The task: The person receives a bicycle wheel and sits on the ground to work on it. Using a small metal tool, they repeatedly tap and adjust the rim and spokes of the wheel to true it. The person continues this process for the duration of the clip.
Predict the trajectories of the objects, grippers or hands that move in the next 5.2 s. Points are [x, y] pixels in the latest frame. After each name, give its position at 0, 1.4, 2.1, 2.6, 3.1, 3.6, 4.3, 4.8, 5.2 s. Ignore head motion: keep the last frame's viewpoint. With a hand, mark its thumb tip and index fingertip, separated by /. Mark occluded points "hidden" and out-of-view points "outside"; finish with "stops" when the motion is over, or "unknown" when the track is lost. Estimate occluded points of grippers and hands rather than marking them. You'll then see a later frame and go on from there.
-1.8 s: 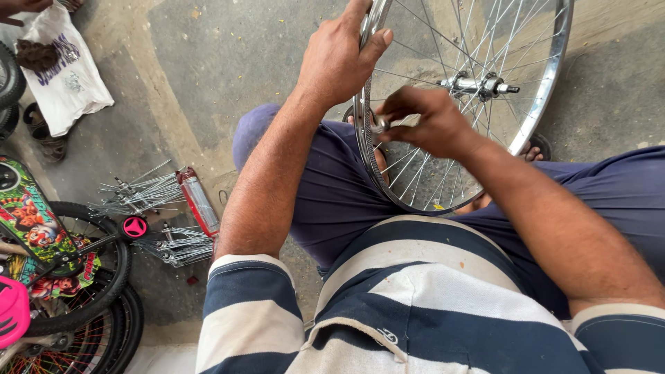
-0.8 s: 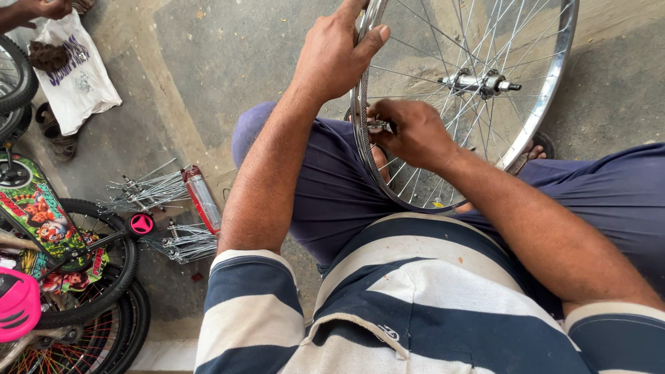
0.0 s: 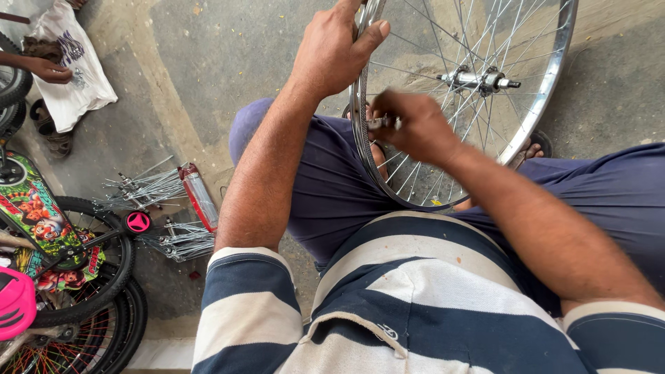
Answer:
small round metal spoke key: [378, 124] [375, 125] [382, 140] [372, 118] [379, 127] stops
left hand: [385, 26]/outside [386, 25]/outside [400, 1]/outside [382, 41]/[366, 2] [381, 43]/outside [381, 43]/[371, 1] stops
right hand: [373, 134]/[376, 113] [372, 137]/[370, 114] [382, 152]/[382, 140] [374, 126]/[372, 119] [371, 139]/[371, 114] [377, 144]/[375, 119] [374, 139]/[381, 114] [374, 137]/[372, 115] [375, 142]/[375, 117]

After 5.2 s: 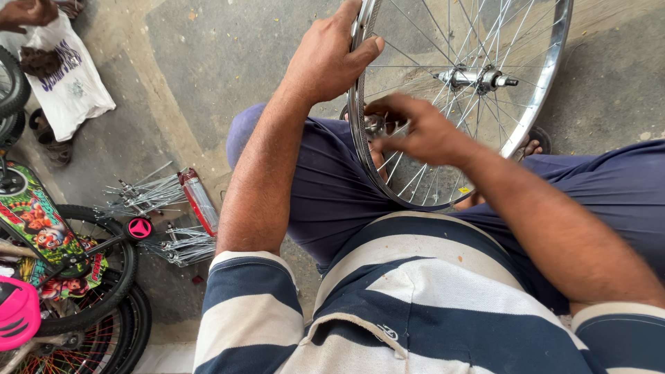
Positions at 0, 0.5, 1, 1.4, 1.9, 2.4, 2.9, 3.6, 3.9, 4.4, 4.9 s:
small round metal spoke key: [375, 125] [375, 124] [371, 132] [387, 110] [371, 122] [371, 121] [372, 127] [373, 123] [374, 124] [372, 119] [376, 156]
left hand: [377, 41]/[365, 4] [379, 41]/[366, 4] outside [365, 54]/[352, 2] [369, 48]/[355, 4] [372, 48]/outside [372, 48]/[357, 2] [374, 43]/outside [374, 43]/outside [376, 42]/outside [387, 22]/outside
right hand: [372, 144]/[371, 119] [377, 132]/[375, 125] [376, 135]/[374, 122] [386, 131]/[390, 116] [376, 130]/[372, 122] [370, 136]/[371, 116] [366, 138]/[370, 115] [369, 134]/[370, 120] [366, 138]/[362, 114] [378, 128]/[375, 118] [378, 163]/[376, 147]

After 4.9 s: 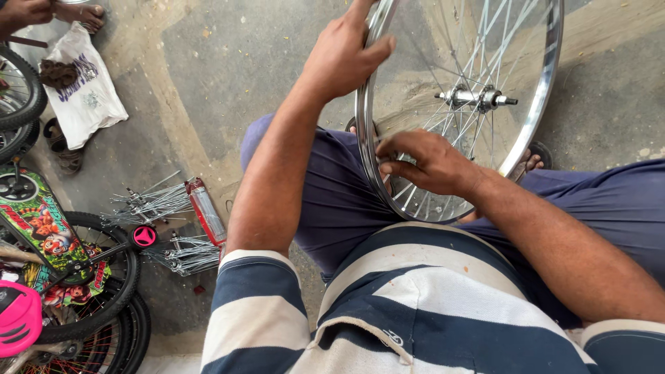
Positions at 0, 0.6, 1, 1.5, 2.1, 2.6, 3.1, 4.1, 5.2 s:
small round metal spoke key: [380, 162] [377, 131] [382, 132] [381, 129] [381, 127] [378, 137] [387, 117] [377, 125] [380, 126]
left hand: [391, 35]/[373, 6] [382, 54]/[358, 49] [381, 55]/[358, 48] [379, 55]/[360, 46] [385, 51]/[362, 43] [395, 8]/[374, 14] [380, 53]/[363, 45] stops
right hand: [382, 169]/[380, 154] [377, 136]/[376, 124] [374, 145]/[378, 121] [373, 144]/[373, 119] [374, 141]/[378, 125] [380, 150]/[381, 138] [387, 131]/[392, 121] [381, 135]/[383, 123] [374, 139]/[375, 115]

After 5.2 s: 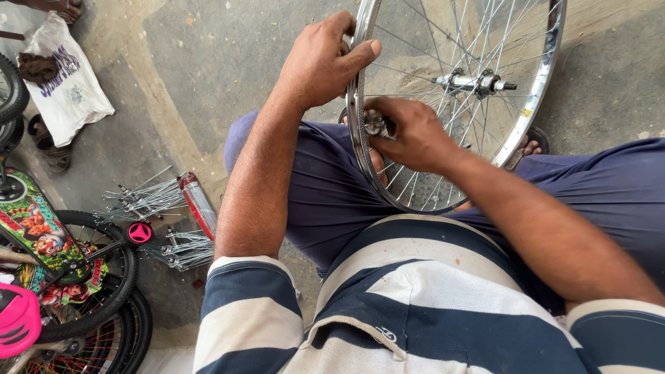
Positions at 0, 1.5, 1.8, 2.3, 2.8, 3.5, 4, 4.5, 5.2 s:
small round metal spoke key: [373, 123] [377, 122] [374, 129] [389, 126] [371, 128] [373, 128] [372, 130] stops
left hand: [374, 44]/[353, 35] [376, 43]/[356, 35] [381, 32]/[358, 24] [369, 51]/[354, 26] [371, 49]/[356, 21] [370, 48]/[358, 21] [374, 47]/[360, 17] [375, 46]/[360, 18] [382, 21]/[363, 18]
right hand: [368, 135]/[368, 111] [367, 134]/[375, 110] [372, 143]/[371, 117] [392, 148]/[397, 136] [375, 142]/[375, 128] [369, 148]/[368, 124] [372, 140]/[374, 131] [373, 143]/[380, 120] [377, 144]/[373, 130]

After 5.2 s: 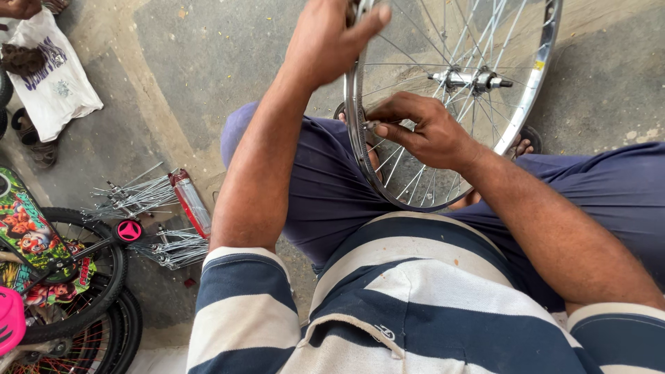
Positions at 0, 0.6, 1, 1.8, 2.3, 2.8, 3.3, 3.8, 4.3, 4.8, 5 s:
small round metal spoke key: [371, 128] [367, 109] [369, 110] [369, 113] [372, 115] [372, 109] [370, 113] [373, 113] [378, 116] [374, 149] [382, 116]
left hand: [383, 12]/[363, 9] [370, 36]/[355, 15] [371, 38]/[358, 17] [373, 39]/[360, 17] [373, 38]/[358, 16] [374, 36]/[359, 12] [378, 36]/[359, 15] [376, 36]/[359, 17] [380, 34]/[364, 8] [373, 29]/outside [366, 53]/outside
right hand: [376, 137]/[371, 123] [370, 118]/[371, 108] [366, 124]/[369, 110] [365, 130]/[369, 113] [369, 126]/[373, 101] [369, 128]/[367, 101] [368, 123]/[371, 115] [368, 125]/[371, 108] [368, 124]/[375, 99] [379, 155]/[379, 145] [382, 136]/[386, 119]

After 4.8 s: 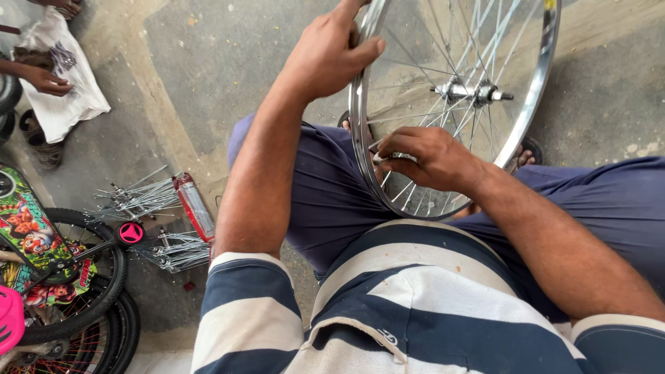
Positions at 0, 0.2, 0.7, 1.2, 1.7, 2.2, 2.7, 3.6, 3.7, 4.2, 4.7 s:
small round metal spoke key: [378, 158] [386, 126] [377, 134] [377, 137] [377, 134] [375, 135] [380, 135] [373, 137] [378, 153] [392, 121] [372, 121]
left hand: [378, 42]/[369, 1] [372, 65]/[366, 11] [373, 60]/[367, 11] [376, 56]/[367, 15] [374, 58]/[368, 11] [377, 57]/[369, 14] [379, 55]/[370, 10] [400, 5]/[377, 7] [388, 30]/[366, 12] [371, 65]/[364, 12] [371, 67]/[362, 16]
right hand: [383, 164]/[383, 154] [386, 145]/[390, 129] [372, 145]/[374, 134] [373, 148]/[379, 125] [371, 148]/[371, 126] [374, 147]/[376, 138] [376, 148]/[383, 126] [378, 147]/[373, 131] [379, 156]/[376, 145] [393, 142]/[393, 129] [380, 128]/[373, 120]

